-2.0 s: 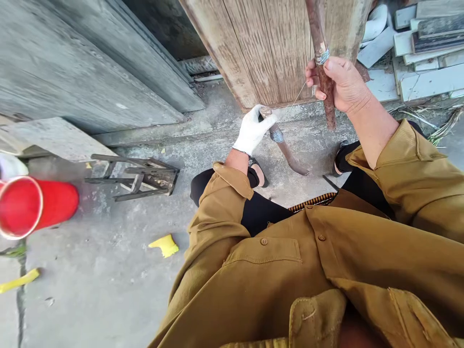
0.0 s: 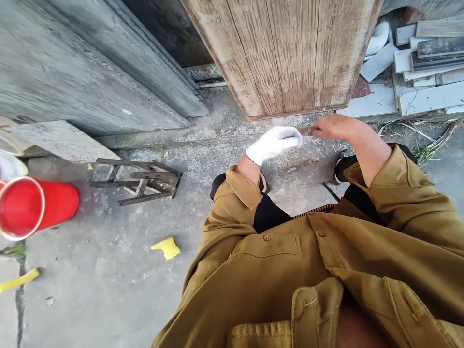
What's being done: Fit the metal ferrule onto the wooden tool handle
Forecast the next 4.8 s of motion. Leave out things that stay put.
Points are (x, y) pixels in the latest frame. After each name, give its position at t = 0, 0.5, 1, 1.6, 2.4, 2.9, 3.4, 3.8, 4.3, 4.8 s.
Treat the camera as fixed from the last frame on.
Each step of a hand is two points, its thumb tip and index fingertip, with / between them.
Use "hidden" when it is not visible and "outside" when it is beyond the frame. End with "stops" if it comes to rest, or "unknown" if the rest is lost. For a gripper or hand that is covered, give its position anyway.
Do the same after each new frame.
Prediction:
straight wooden stick with wire wrap: (313, 131) (309, 132) (309, 160) (311, 118) (310, 133) (299, 133) (306, 161) (305, 122) (305, 151) (301, 131)
curved wooden stick with wire wrap: (299, 165) (294, 152) (292, 153) (291, 154) (289, 157) (287, 158) (278, 164) (282, 157) (280, 167) (286, 164)
left hand: (300, 144)/(300, 147) (297, 137)/(296, 139) (294, 143)/(296, 144) (303, 151)/(304, 154) (298, 148)/(298, 151) (289, 135)/(287, 139) (294, 153)/(293, 157) (298, 139)/(298, 143) (294, 151)/(292, 154) (301, 139)/(296, 146)
right hand: (309, 137)/(318, 135) (307, 137)/(315, 137) (306, 127)/(318, 137) (306, 125)/(318, 124) (313, 136)/(315, 136) (298, 139)/(303, 140) (311, 162)/(315, 163) (302, 129)/(310, 133) (310, 151)/(309, 152) (300, 140)/(300, 137)

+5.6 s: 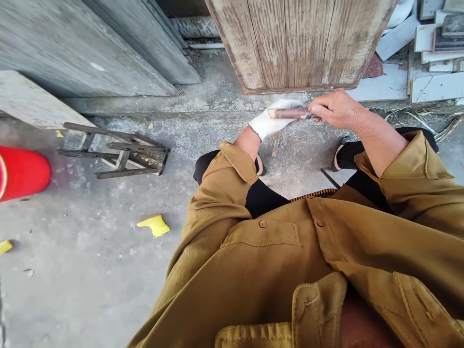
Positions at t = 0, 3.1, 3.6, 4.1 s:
straight wooden stick with wire wrap: (306, 113) (320, 108) hidden hidden
curved wooden stick with wire wrap: (276, 143) (279, 150) (281, 150) (285, 151)
left hand: (307, 114)/(299, 122) (308, 128)/(305, 135) (304, 115)/(300, 123) (310, 130)/(303, 135)
right hand: (308, 112)/(309, 121) (317, 103)/(328, 106) unknown

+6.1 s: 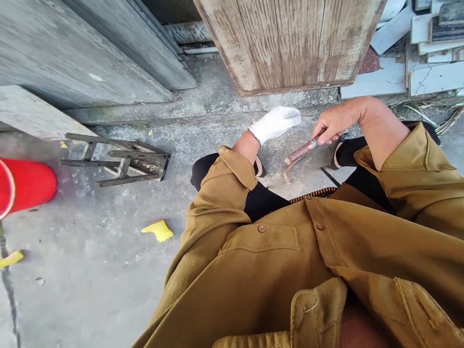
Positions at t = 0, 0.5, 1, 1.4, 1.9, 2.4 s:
straight wooden stick with wire wrap: (312, 144) (311, 93) (314, 103) (311, 94) (316, 99) (309, 132)
curved wooden stick with wire wrap: hidden (294, 163) (299, 163) (303, 162) (305, 159) (311, 150)
right hand: (315, 149)/(324, 147) (314, 102)/(321, 107) (308, 111)/(320, 116) (305, 102)/(314, 108) (314, 111)/(318, 114) (309, 133)/(315, 130)

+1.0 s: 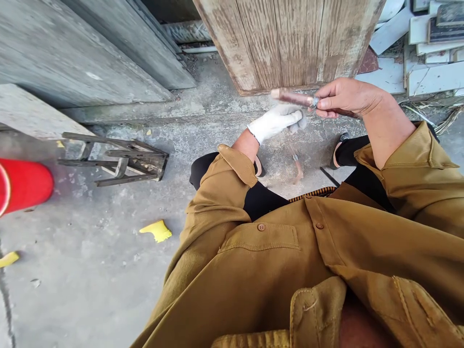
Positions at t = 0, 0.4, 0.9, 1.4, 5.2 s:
straight wooden stick with wire wrap: (313, 102) (310, 93) (315, 98) (309, 131) (324, 153)
curved wooden stick with wire wrap: (298, 162) (302, 162) (304, 158) (311, 149) (300, 154)
right hand: (308, 110)/(319, 115) (305, 101)/(314, 107) (313, 110)/(318, 113) (308, 133)/(315, 130) (316, 140)/(327, 141)

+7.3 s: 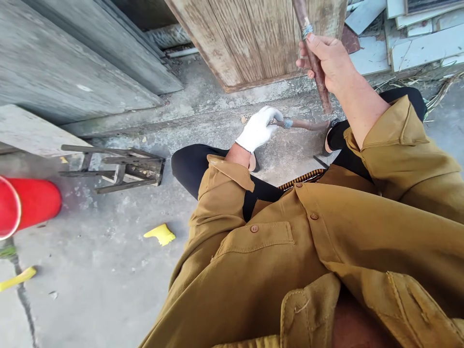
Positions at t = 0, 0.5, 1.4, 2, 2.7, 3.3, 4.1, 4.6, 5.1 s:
straight wooden stick with wire wrap: (307, 33) (325, 57) (274, 81) (297, 109) (285, 96) (294, 48) (327, 29) (267, 76) (292, 84)
curved wooden stick with wire wrap: (296, 124) (289, 111) (294, 139) (266, 140) (303, 121) (279, 134) (286, 142) (291, 148) (275, 145)
left hand: (278, 128)/(282, 122) (263, 122)/(271, 110) (276, 90)/(284, 99) (287, 117)/(285, 123) (290, 129)/(290, 118) (266, 125)/(272, 121) unknown
right hand: (305, 36)/(304, 45) (313, 41)/(318, 61) (271, 73)/(278, 84) (298, 114)/(307, 115) (285, 102)/(280, 109) (293, 43)/(290, 62) (320, 31)/(318, 43) (263, 81)/(270, 90) (285, 91)/(300, 91)

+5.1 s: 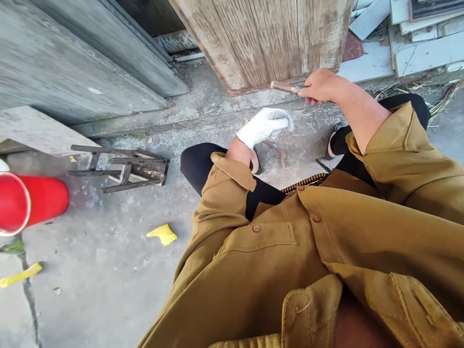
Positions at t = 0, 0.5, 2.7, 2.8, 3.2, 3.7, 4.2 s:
straight wooden stick with wire wrap: (296, 90) (301, 132) (301, 123) (299, 133) (300, 64) (297, 122) (302, 105)
curved wooden stick with wire wrap: (278, 150) (273, 144) (285, 143) (281, 141) (281, 143) (283, 145) (292, 145)
left hand: (297, 125)/(292, 131) (277, 115)/(275, 122) (286, 118)/(282, 123) (282, 114)/(277, 121) (299, 128)/(294, 130) (287, 119)/(284, 122) (292, 129)/(290, 132)
right hand: (289, 96)/(304, 96) (306, 136)/(313, 128) (295, 122)/(311, 116) (294, 126)/(308, 123) (302, 72)/(304, 81) (298, 130)/(308, 129) (307, 111)/(315, 113)

